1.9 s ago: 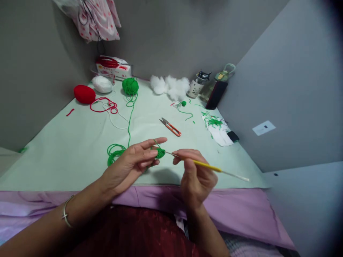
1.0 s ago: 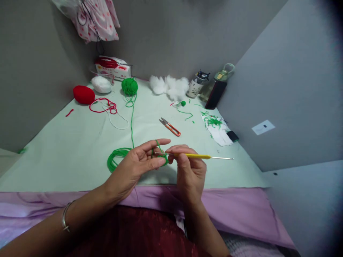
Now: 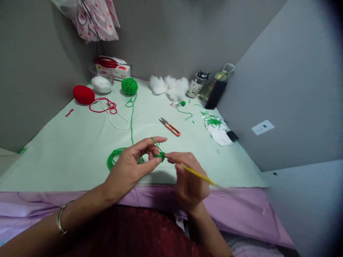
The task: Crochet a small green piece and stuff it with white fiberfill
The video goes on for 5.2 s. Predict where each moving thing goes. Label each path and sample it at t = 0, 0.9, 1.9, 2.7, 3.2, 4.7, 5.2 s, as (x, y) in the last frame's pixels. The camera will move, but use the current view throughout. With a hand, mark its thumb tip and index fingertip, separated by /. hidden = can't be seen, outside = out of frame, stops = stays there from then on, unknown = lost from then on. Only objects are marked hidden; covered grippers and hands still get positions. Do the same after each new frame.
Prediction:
yellow-handled crochet hook: (197, 174) (178, 186) (197, 161) (198, 155) (205, 161) (195, 174) (196, 162)
small green crochet piece: (160, 156) hidden (163, 161) (167, 161) (161, 158) (161, 154) (166, 161)
left hand: (165, 156)/(166, 139) (169, 154)/(170, 139) (165, 161)/(172, 141) (168, 159)/(172, 143) (162, 158)/(169, 142) (168, 156)/(168, 136) (169, 156)/(172, 142)
right hand: (174, 164)/(167, 157) (166, 163)/(162, 157) (183, 157)/(176, 154) (185, 153)/(178, 153) (185, 158)/(175, 156) (170, 161)/(164, 154) (178, 154)/(171, 152)

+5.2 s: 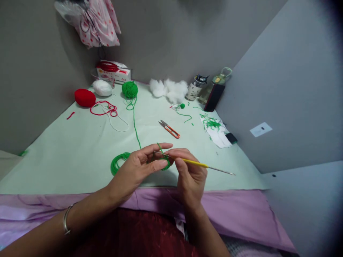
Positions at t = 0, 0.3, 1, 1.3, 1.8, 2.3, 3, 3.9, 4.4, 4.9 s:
yellow-handled crochet hook: (195, 163) (199, 154) (175, 195) (201, 165) (205, 169) (200, 157) (191, 188) (195, 163) (203, 161) (208, 168)
small green crochet piece: (166, 163) (164, 161) (165, 162) (165, 162) (159, 157) (165, 160) (165, 163) (166, 163) (159, 159) (159, 156)
left hand: (169, 158)/(172, 145) (165, 160)/(169, 144) (169, 161)/(168, 141) (168, 160)/(171, 142) (164, 154)/(169, 144) (167, 161)/(171, 143) (167, 157)/(170, 141) (168, 159)/(171, 141) (164, 159)/(166, 142) (164, 154)/(167, 139)
right hand: (177, 156)/(170, 154) (187, 152)/(178, 153) (167, 170)/(160, 163) (183, 159)/(175, 158) (183, 161)/(178, 157) (186, 154)/(179, 154) (174, 168)/(166, 160) (178, 157)/(170, 156) (185, 157)/(176, 156) (189, 161)/(180, 158)

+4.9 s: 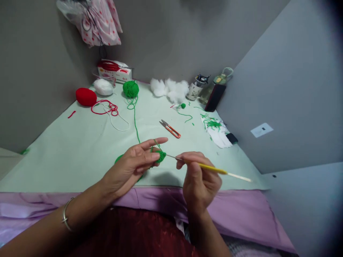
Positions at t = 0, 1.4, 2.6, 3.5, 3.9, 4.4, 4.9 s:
yellow-handled crochet hook: (209, 168) (198, 177) (201, 160) (189, 187) (196, 168) (194, 164) (203, 156)
small green crochet piece: (160, 156) (160, 156) (168, 162) (165, 164) (164, 158) (167, 163) (162, 160)
loose coil of green yarn: (121, 160) (121, 160) (121, 160) (121, 160) (131, 170) (138, 173) (138, 173)
left hand: (165, 154)/(168, 139) (164, 158)/(166, 140) (168, 158)/(173, 146) (167, 157)/(170, 145) (168, 158)/(170, 142) (169, 160)/(172, 143) (165, 157)/(169, 144)
right hand: (190, 161)/(181, 158) (175, 166)/(167, 158) (182, 154)/(174, 153) (173, 168)/(167, 159) (173, 161)/(166, 156) (179, 157)/(172, 156) (188, 154)/(180, 154)

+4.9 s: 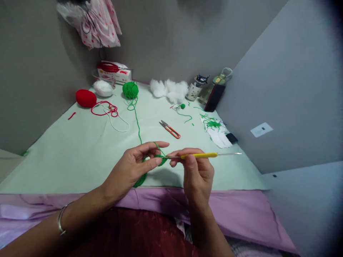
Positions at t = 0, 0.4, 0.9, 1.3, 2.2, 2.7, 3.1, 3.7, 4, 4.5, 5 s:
yellow-handled crochet hook: (202, 156) (206, 163) (205, 168) (199, 180) (197, 163) (199, 152) (205, 165) (193, 189) (199, 175) (186, 189) (188, 179)
loose coil of green yarn: (138, 175) (138, 175) (140, 167) (141, 177) (142, 169) stops
left hand: (164, 157)/(169, 145) (164, 159)/(168, 145) (164, 159)/(169, 145) (165, 154)/(167, 140) (169, 160)/(173, 145) (165, 158)/(169, 145) (162, 159)/(166, 145) (159, 155)/(166, 144) (159, 156)/(166, 148) (164, 157)/(166, 140) (162, 156)/(164, 139)
right hand: (188, 154)/(179, 154) (187, 158)/(179, 157) (183, 163)/(177, 158) (176, 166)/(171, 159) (182, 156)/(174, 155) (190, 149)/(180, 153) (184, 160)/(175, 157) (175, 169)/(166, 165) (177, 165)/(170, 161) (170, 170)/(163, 162) (170, 162)/(161, 156)

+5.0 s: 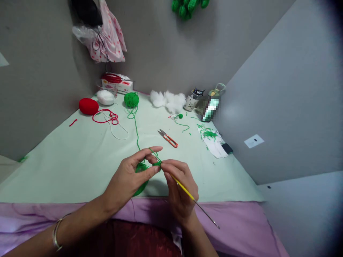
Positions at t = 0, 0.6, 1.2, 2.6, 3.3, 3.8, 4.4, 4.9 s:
yellow-handled crochet hook: (184, 189) (203, 175) (194, 170) (192, 168) (179, 168) (149, 144) (140, 152) (139, 162)
small green crochet piece: (158, 164) (158, 167) (160, 169) (160, 168) (152, 176) (124, 157) (112, 166) (116, 171)
loose coil of green yarn: (140, 177) (141, 184) (142, 185) (146, 184) (124, 178) stops
left hand: (160, 166)/(162, 149) (161, 164)/(165, 151) (163, 167)/(166, 148) (163, 162)/(166, 148) (152, 159)/(161, 151) (130, 138)/(136, 134) (114, 144)/(123, 143) (116, 148)/(128, 145)
right hand: (168, 172)/(160, 166) (185, 167)/(177, 167) (177, 166)/(170, 165) (177, 161)/(171, 163) (157, 164)/(153, 165) outside outside (120, 185)/(125, 152)

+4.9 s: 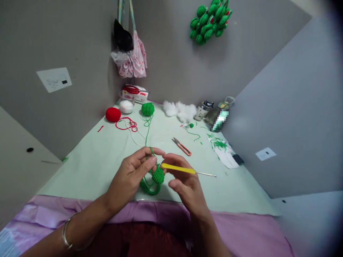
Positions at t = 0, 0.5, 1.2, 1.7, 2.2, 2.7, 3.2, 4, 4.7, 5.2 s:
yellow-handled crochet hook: (180, 168) (185, 167) (192, 164) (200, 168) (199, 189) (199, 187) (199, 173) (206, 184) (196, 192) (178, 197)
small green crochet piece: (158, 175) (162, 171) (161, 170) (161, 169) (162, 169) (166, 170) (167, 173) (165, 167) (167, 171) hidden
left hand: (159, 156)/(164, 153) (168, 171)/(166, 147) (164, 168)/(164, 147) (164, 169)/(165, 150) (164, 170)/(165, 151) (169, 165)/(167, 150) (170, 168)/(169, 155) (167, 168)/(167, 155) (170, 165)/(171, 152) (172, 167)/(171, 152)
right hand: (169, 186)/(164, 159) (180, 165)/(171, 160) (181, 162)/(174, 163) (185, 166)/(175, 170) (178, 177)/(168, 176) (179, 175)/(173, 169) (183, 168)/(175, 167) (183, 175)/(174, 174) (178, 176)/(172, 169) (172, 174)/(168, 166)

